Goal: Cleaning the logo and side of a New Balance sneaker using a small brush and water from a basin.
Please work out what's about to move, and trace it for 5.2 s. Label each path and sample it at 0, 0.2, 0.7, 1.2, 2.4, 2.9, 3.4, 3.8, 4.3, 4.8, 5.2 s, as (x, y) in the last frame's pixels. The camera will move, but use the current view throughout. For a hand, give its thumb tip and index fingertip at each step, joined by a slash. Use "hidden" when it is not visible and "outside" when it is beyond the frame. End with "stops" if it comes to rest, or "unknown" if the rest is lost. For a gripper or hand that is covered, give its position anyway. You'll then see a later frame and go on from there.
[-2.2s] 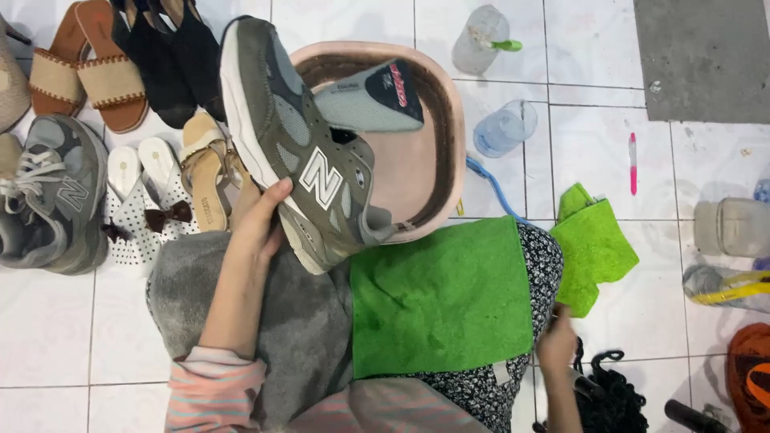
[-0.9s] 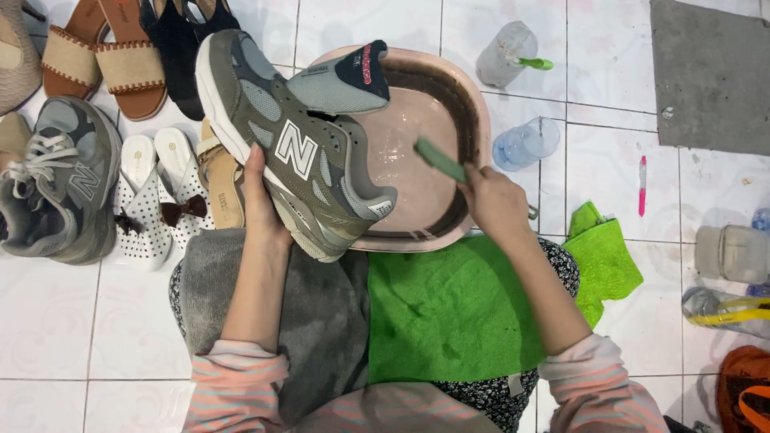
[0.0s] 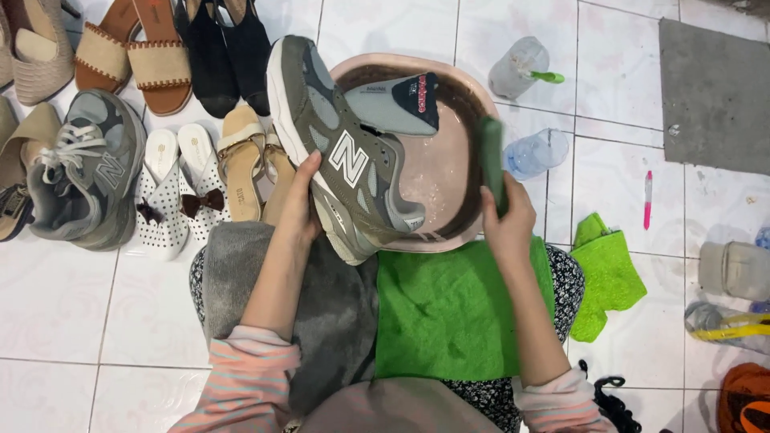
gray New Balance sneaker without laces: (340, 150) (351, 153) (368, 178) (389, 221) (403, 237) (398, 242) (389, 223) (383, 236) (378, 229) (383, 224) (383, 215)
green long-handled scrub brush: (494, 183) (489, 194) (505, 170) (544, 143) (513, 178) (466, 214) (466, 213) (502, 188) (569, 162) (506, 164) (479, 178)
left hand: (317, 143)/(324, 154) (324, 150)/(332, 161) (332, 161)/(336, 173) (385, 191)/(360, 188) (401, 239)/(384, 201) (409, 235)/(385, 191) (381, 224)/(360, 199) (390, 229)/(366, 212) (353, 219)/(359, 215) (355, 175)/(340, 195) (335, 180)/(336, 202)
right hand: (484, 188)/(501, 172) (477, 202)/(490, 183) (501, 176)/(492, 180) (556, 135)/(531, 140) (469, 142)/(483, 155) (402, 206)/(426, 210) (420, 191)/(433, 217) (448, 163)/(461, 183) (542, 114)/(536, 157) (430, 146)/(457, 166) (399, 167)/(427, 183)

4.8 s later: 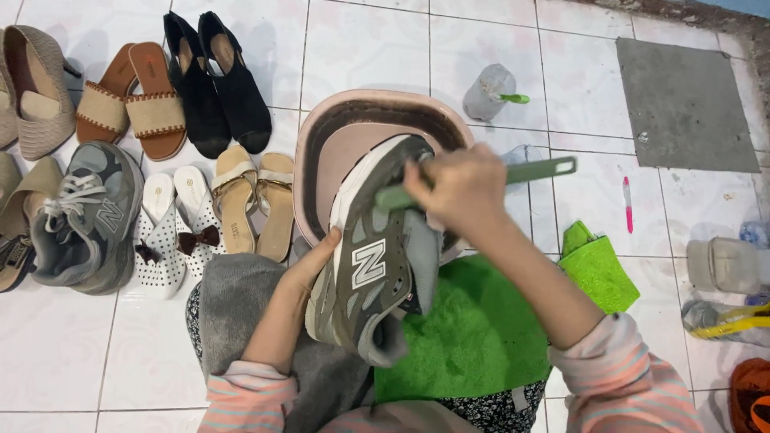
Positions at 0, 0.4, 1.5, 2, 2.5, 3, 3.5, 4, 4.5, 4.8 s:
gray New Balance sneaker without laces: (371, 247) (371, 238) (363, 233) (366, 238) (359, 235) (354, 218) (351, 231) (327, 208) (335, 205) (321, 195)
green long-handled scrub brush: (476, 180) (453, 195) (484, 250) (475, 268) (490, 258) (468, 276) (461, 292) (451, 228) (468, 214) (459, 215)
left hand: (340, 201)/(329, 223) (322, 207)/(326, 230) (314, 213)/(350, 214) (316, 221)/(347, 213) (302, 223)/(338, 204) (305, 239)/(328, 207) (290, 240)/(323, 204) (251, 213)/(293, 177) (278, 195)/(299, 183) (262, 182)/(307, 177)
right hand: (405, 169)/(432, 186) (378, 190)/(406, 203) (454, 234)/(456, 220) (464, 232)/(452, 232) (461, 232)/(458, 225) (441, 272)/(436, 242) (420, 297)/(430, 272) (437, 230)/(444, 212) (449, 214)/(455, 187) (451, 212)/(457, 187)

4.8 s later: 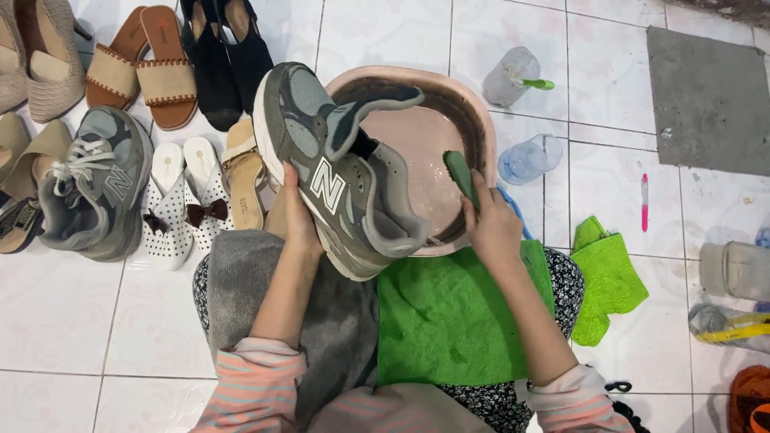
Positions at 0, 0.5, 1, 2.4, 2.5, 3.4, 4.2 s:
gray New Balance sneaker without laces: (334, 174) (342, 175) (352, 185) (315, 166) (314, 164) (321, 173) (396, 300)
green long-handled scrub brush: (474, 202) (495, 209) (488, 200) (479, 206) (466, 239) (448, 212) (478, 207)
left hand: (275, 157)/(321, 156) (305, 151)/(329, 158) (316, 160)/(337, 168) (274, 156)/(304, 157) (275, 156)/(304, 157) (315, 202)/(349, 173) (328, 289)/(347, 279)
right hand: (466, 198)/(473, 173) (468, 191)/(480, 211) (422, 204)/(453, 200) (469, 207)/(482, 174) (458, 247)/(451, 225) (428, 203)/(441, 197) (441, 204)/(444, 216)

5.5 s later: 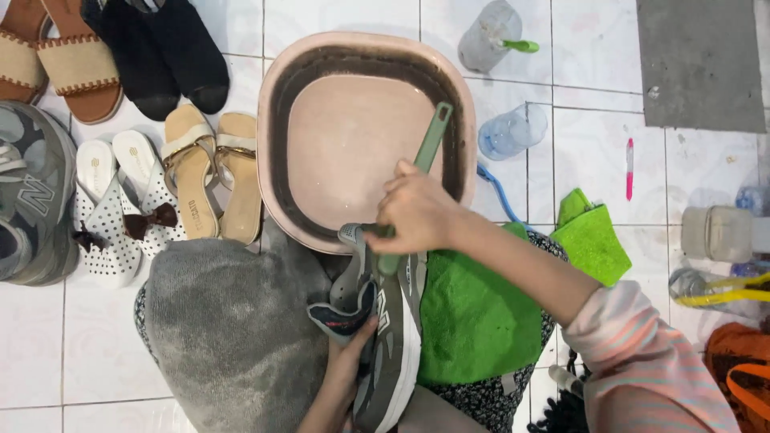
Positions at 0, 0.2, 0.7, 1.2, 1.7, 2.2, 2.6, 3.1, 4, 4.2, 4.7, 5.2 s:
gray New Balance sneaker without laces: (383, 322) (384, 322) (383, 320) (380, 322) (379, 326) (385, 314) (404, 309) (430, 298) (424, 300) (425, 304) (425, 301) (429, 299)
green long-handled scrub brush: (417, 183) (443, 154) (468, 158) (445, 205) (441, 208) (483, 147) (476, 238) (447, 364) (447, 371) (431, 372) (426, 372) (435, 300)
left hand: (375, 316)/(356, 299) (376, 316)/(355, 299) (374, 314)/(358, 295) (374, 316)/(358, 298) (371, 321)/(350, 305) (366, 324)/(329, 298) (330, 307)/(341, 296) (353, 287)/(396, 273) (357, 291)/(393, 262) (365, 296)/(398, 264) (362, 289)/(393, 258) (418, 342)/(424, 304)
right hand: (366, 221)/(401, 228) (383, 190)/(419, 202) (395, 195)/(418, 216) (383, 250)/(424, 252) (368, 234)/(410, 251) (394, 156)/(444, 175) (486, 215)/(472, 226) (405, 325)/(421, 311) (416, 371)/(419, 324) (410, 374)/(414, 323) (400, 371)/(395, 333) (440, 300)/(433, 256)

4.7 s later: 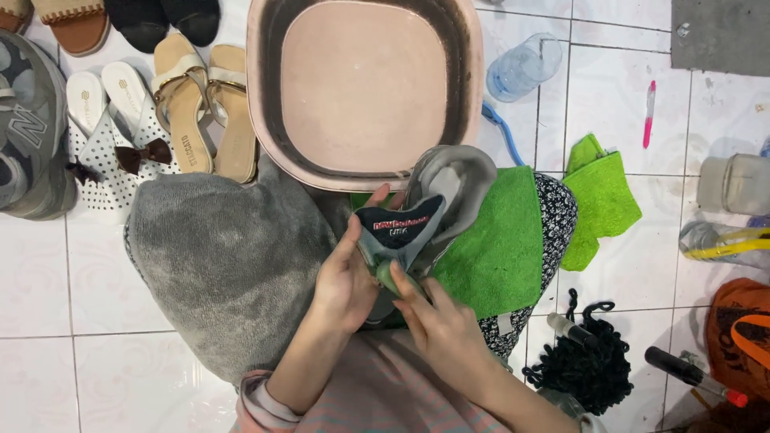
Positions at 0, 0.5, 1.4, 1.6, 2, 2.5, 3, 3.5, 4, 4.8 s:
gray New Balance sneaker without laces: (421, 231) (429, 241) (425, 244) (427, 241) (423, 242) (420, 244) (438, 249) (387, 289) (368, 293) (345, 332)
green long-handled scrub brush: (421, 303) (431, 229) (470, 229) (527, 231) (472, 88) (482, 77) (503, 113) (526, 181) (458, 183) (483, 319)
left hand: (356, 216)/(389, 189) (417, 284)/(424, 247) (406, 272)/(415, 228) (412, 277)/(410, 227) (383, 274)/(384, 266) (380, 291)/(374, 281) (396, 288)/(411, 282) (313, 238)/(334, 255) (306, 291)/(331, 277) (361, 298)/(296, 242)
right hand: (396, 304)/(391, 265) (436, 229)/(431, 184) (455, 226)/(455, 180) (520, 210)/(537, 171) (434, 90)/(427, 62) (456, 83)/(454, 45) (484, 108)/(497, 81) (506, 174)/(497, 158) (423, 209)/(437, 192) (455, 327)/(461, 323)

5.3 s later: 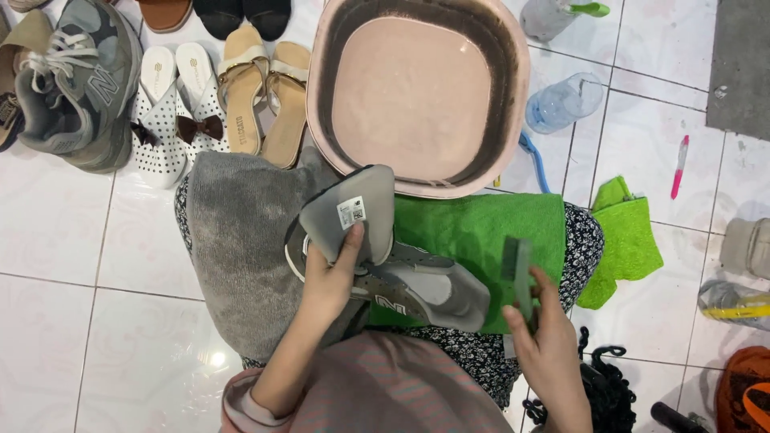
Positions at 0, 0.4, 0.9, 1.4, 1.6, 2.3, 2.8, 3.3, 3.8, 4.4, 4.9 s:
gray New Balance sneaker without laces: (391, 274) (366, 261) (375, 257) (383, 266) (390, 261) (398, 259) (390, 263) (380, 262) (382, 259) (387, 254) (379, 264)
green long-handled scrub brush: (525, 301) (400, 251) (380, 263) (451, 242) (493, 145) (503, 112) (473, 143) (372, 221) (366, 221) (370, 264) (362, 214)
left hand: (362, 225)/(369, 228) (344, 224)/(316, 158) (351, 229)/(355, 179) (358, 232)/(362, 154) (312, 191)/(338, 181) (366, 160)/(387, 154) (358, 152)/(377, 162) (349, 171)/(364, 171) (340, 178)/(366, 171) (345, 180)/(357, 169) (344, 177)/(359, 173)
right hand: (509, 301)/(526, 268) (399, 264)/(387, 214) (377, 267)/(355, 232) (434, 246)/(427, 201) (476, 151)/(493, 121) (492, 127)/(501, 109) (462, 158)/(476, 118) (370, 245)/(367, 197) (365, 243)/(366, 196) (367, 273)/(356, 226) (358, 238)/(353, 192)

